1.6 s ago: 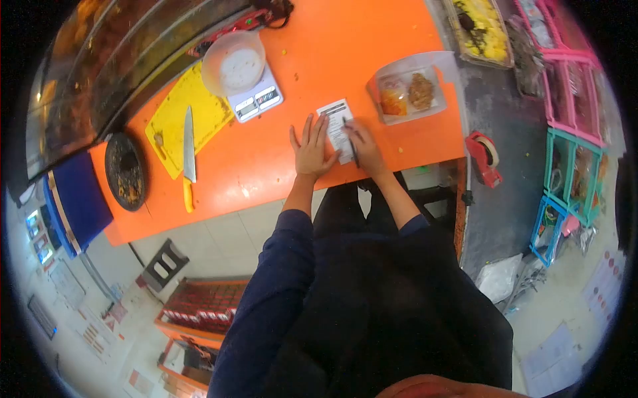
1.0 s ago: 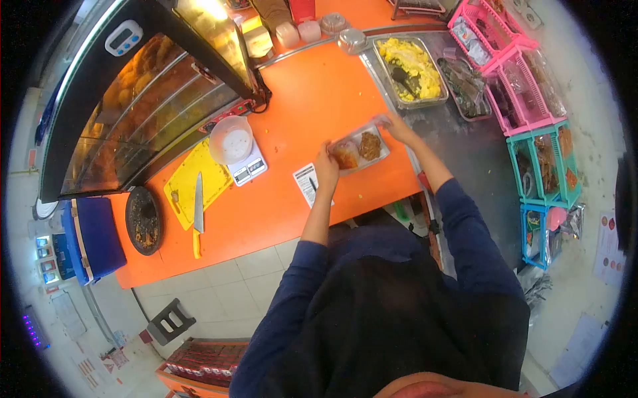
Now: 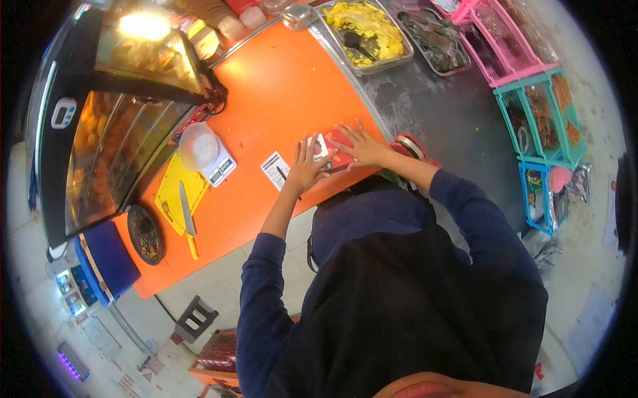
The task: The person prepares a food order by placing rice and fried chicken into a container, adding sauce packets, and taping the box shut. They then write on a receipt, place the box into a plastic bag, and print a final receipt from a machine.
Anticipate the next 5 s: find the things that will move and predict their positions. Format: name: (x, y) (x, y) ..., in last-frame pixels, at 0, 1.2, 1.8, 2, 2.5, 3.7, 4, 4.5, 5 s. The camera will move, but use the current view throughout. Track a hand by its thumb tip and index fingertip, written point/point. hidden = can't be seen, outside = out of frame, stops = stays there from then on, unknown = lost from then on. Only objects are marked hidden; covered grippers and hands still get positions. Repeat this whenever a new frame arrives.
red cardboard takeaway box: (334, 150) (347, 139) (345, 140) (343, 140) (332, 140) stops
white paper receipt: (277, 170) (277, 170) (277, 170) (277, 170) (277, 170) (344, 137) (378, 159) (361, 153) (361, 129)
red tape dispenser: (413, 152) (413, 152) (413, 152) (413, 152) (410, 147) (420, 129) stops
left hand: (328, 173)/(336, 147) (352, 155)/(344, 128) (350, 152)/(341, 128) (350, 153)/(339, 128) (326, 147)/(316, 124) (344, 134)/(343, 124) (380, 156)/(382, 143) (360, 154)/(358, 126) (370, 145)/(362, 109)
right hand: (346, 167)/(332, 134) (428, 179)/(426, 178) (346, 149)/(343, 157) (351, 151)/(354, 158) (420, 155)/(434, 145) (416, 136)/(405, 133) (394, 130)/(390, 120) (428, 150)/(423, 148) (387, 156)/(383, 171)

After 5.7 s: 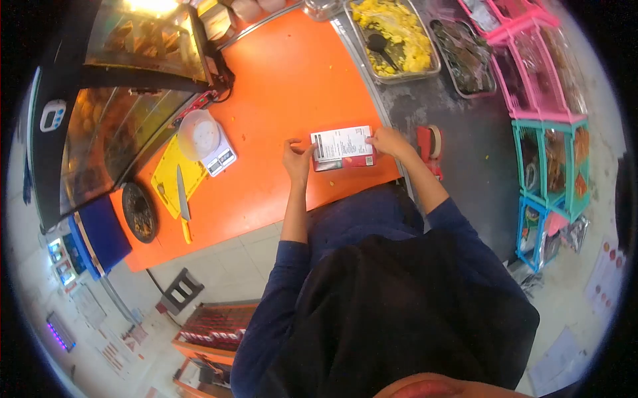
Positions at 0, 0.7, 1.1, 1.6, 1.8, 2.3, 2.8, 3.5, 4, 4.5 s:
red cardboard takeaway box: (343, 152) (343, 152) (343, 152) (343, 152) (343, 152) (343, 152) (343, 152) (343, 152) (336, 149) (352, 165)
white paper receipt: (342, 143) (349, 143) (335, 148) (333, 146) (332, 146) (334, 144) (332, 143) (328, 141) (326, 142) (361, 168)
black pen: (285, 158) (274, 144) stops
left hand: (313, 142)/(299, 137) (294, 138)/(288, 130) (290, 149)/(282, 140) (296, 136)/(290, 132) (294, 139)/(293, 135) (304, 138)/(307, 139) (312, 136)/(315, 135) (300, 139)/(302, 140) (318, 146)/(308, 132) (296, 165)/(310, 163)
right hand: (365, 135)/(377, 141) (360, 133)/(358, 112) (329, 143)/(322, 124) (329, 141)/(322, 117) (329, 138)/(323, 118) (328, 140)/(325, 124) (329, 139)/(324, 124) (333, 142)/(319, 141) (333, 140)/(319, 139) (340, 175)/(344, 132)

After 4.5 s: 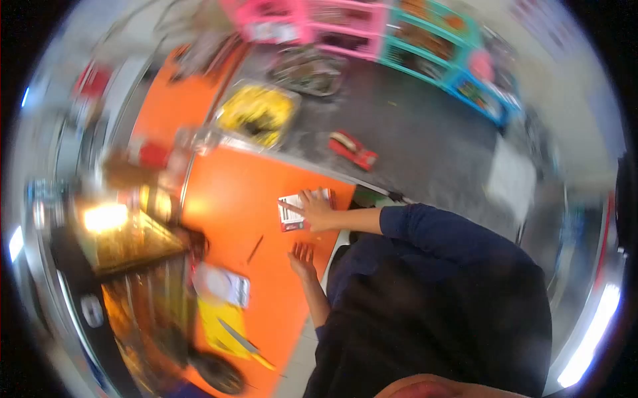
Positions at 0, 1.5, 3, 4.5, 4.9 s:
red cardboard takeaway box: (304, 212) (448, 174) stops
white paper receipt: (302, 208) (457, 176) stops
clear plastic bag: hidden (526, 178) (564, 234) (557, 236) (528, 230)
left hand: (284, 249)/(295, 240) (524, 193)/(526, 184) (575, 235)/(567, 215) (553, 217)/(557, 216) (507, 241)/(507, 220)
right hand: (312, 227)/(281, 199) (515, 185)/(514, 181) (577, 234)/(577, 231) (562, 235)/(576, 217) (547, 241)/(547, 227)

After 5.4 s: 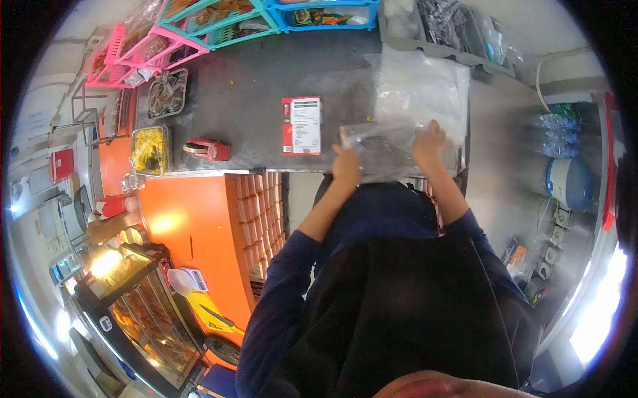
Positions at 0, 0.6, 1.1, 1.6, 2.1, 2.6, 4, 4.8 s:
red cardboard takeaway box: (301, 126) (266, 100) (322, 136) (326, 124) (308, 112) stops
white paper receipt: (306, 125) (265, 91) (324, 128) (324, 117) (308, 107) stops
clear plastic bag: (384, 149) (337, 143) (314, 129) (315, 119) (292, 99) (306, 109) (341, 12) (294, 114)
small folded clear plastic packet: hidden hidden hidden hidden hidden hidden outside (278, 114)
left hand: (353, 163)/(348, 146) (316, 156)/(318, 136) (289, 145)/(291, 118) (289, 137)/(288, 104) (259, 128)/(266, 106) (260, 132)/(266, 105) (429, 2)/outside (249, 128)/(251, 102)
right hand: (406, 145)/(416, 133) (257, 114)/(250, 65) (319, 152)/(300, 115) (315, 138)/(300, 108) (356, 113)/(345, 107) (398, 5)/outside outside (270, 126)/(268, 117)

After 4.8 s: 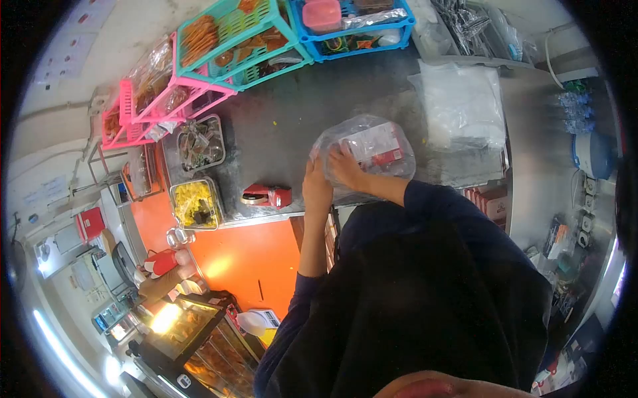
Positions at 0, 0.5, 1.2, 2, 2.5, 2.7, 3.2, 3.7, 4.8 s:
red cardboard takeaway box: (373, 147) (373, 147) (372, 149) (364, 151) (364, 151) (364, 151) (364, 151) (369, 160) (362, 118)
white paper receipt: (373, 141) (373, 141) (368, 144) (363, 144) (363, 144) (363, 144) (363, 144) (373, 160) (360, 109)
clear plastic bag: (363, 154) (361, 159) (365, 157) (342, 155) (367, 154) (356, 134) (339, 155) (370, 155) (374, 119)
small folded clear plastic packet: (337, 151) (335, 172) hidden hidden hidden hidden hidden hidden hidden
left hand: (322, 177)/(318, 149) (322, 176)/(321, 147) (322, 176)/(320, 150) (320, 166)/(320, 128) (356, 162)/(341, 131) (360, 152)/(351, 138) (378, 147)/(371, 127) (371, 162)/(376, 145) (368, 123)/(367, 116)
right hand: (331, 165)/(327, 156) (330, 180)/(322, 158) (382, 162)/(363, 133) (415, 156)/(421, 151) (390, 169)/(395, 123) (367, 132)/(381, 123) (341, 169)/(336, 146) (354, 141)/(347, 143) (444, 27)/(447, 29)

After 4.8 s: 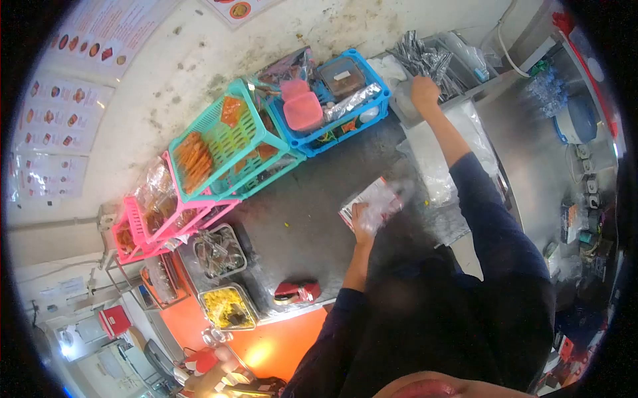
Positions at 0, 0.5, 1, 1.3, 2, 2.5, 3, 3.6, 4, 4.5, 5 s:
red cardboard takeaway box: (371, 207) (371, 207) (371, 207) (371, 207) (371, 207) (371, 207) (361, 212) (364, 209) (445, 225) (562, 211) (578, 237)
white paper receipt: (370, 201) (370, 201) (370, 201) (370, 201) (370, 201) (370, 201) (353, 210) (360, 202) (443, 216) (566, 205) hidden
clear plastic bag: (379, 206) (359, 198) (372, 202) (368, 202) (371, 221) (370, 221) (369, 221) (368, 217) (435, 238) (560, 209) (580, 232)
clear plastic bag: hidden hidden hidden hidden hidden hidden hidden hidden (486, 170) (478, 156) (515, 225)
left hand: (374, 208)/(371, 202) (365, 199)/(357, 203) (367, 207)/(361, 204) (367, 209)/(360, 203) (369, 216)/(368, 208) (369, 216)/(366, 208) (369, 212)/(370, 205) (358, 215)/(339, 212) (414, 221)/(410, 205) (457, 179)/(454, 161) (489, 251)/(494, 239)
right hand: (416, 84)/(418, 84) (375, 207)/(377, 207) (375, 208)/(383, 198) (368, 209)/(381, 195) (371, 202)/(380, 185) (377, 202)/(384, 190) (368, 198)/(362, 180) (375, 194)/(366, 184) (447, 232)/(448, 222) (559, 215)/(567, 209) (545, 224)/(555, 204)

